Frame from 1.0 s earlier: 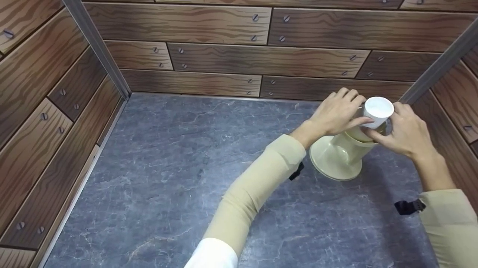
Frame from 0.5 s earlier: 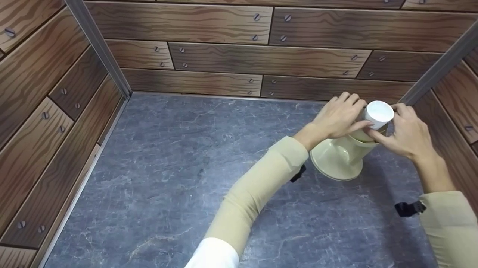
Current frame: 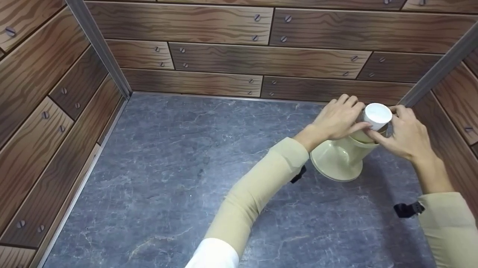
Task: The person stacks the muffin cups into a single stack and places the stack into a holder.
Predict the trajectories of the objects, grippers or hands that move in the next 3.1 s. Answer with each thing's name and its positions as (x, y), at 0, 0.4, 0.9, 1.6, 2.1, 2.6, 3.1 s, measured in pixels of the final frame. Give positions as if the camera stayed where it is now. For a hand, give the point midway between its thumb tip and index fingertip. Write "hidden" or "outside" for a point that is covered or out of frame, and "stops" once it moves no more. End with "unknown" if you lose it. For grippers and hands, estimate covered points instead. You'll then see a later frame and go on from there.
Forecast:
left hand: (369, 120) (369, 121) (368, 121) (366, 121) (359, 121) (344, 127) (316, 133)
right hand: (377, 129) (377, 129) (376, 127) (377, 126) (381, 124) (385, 120) (368, 127)

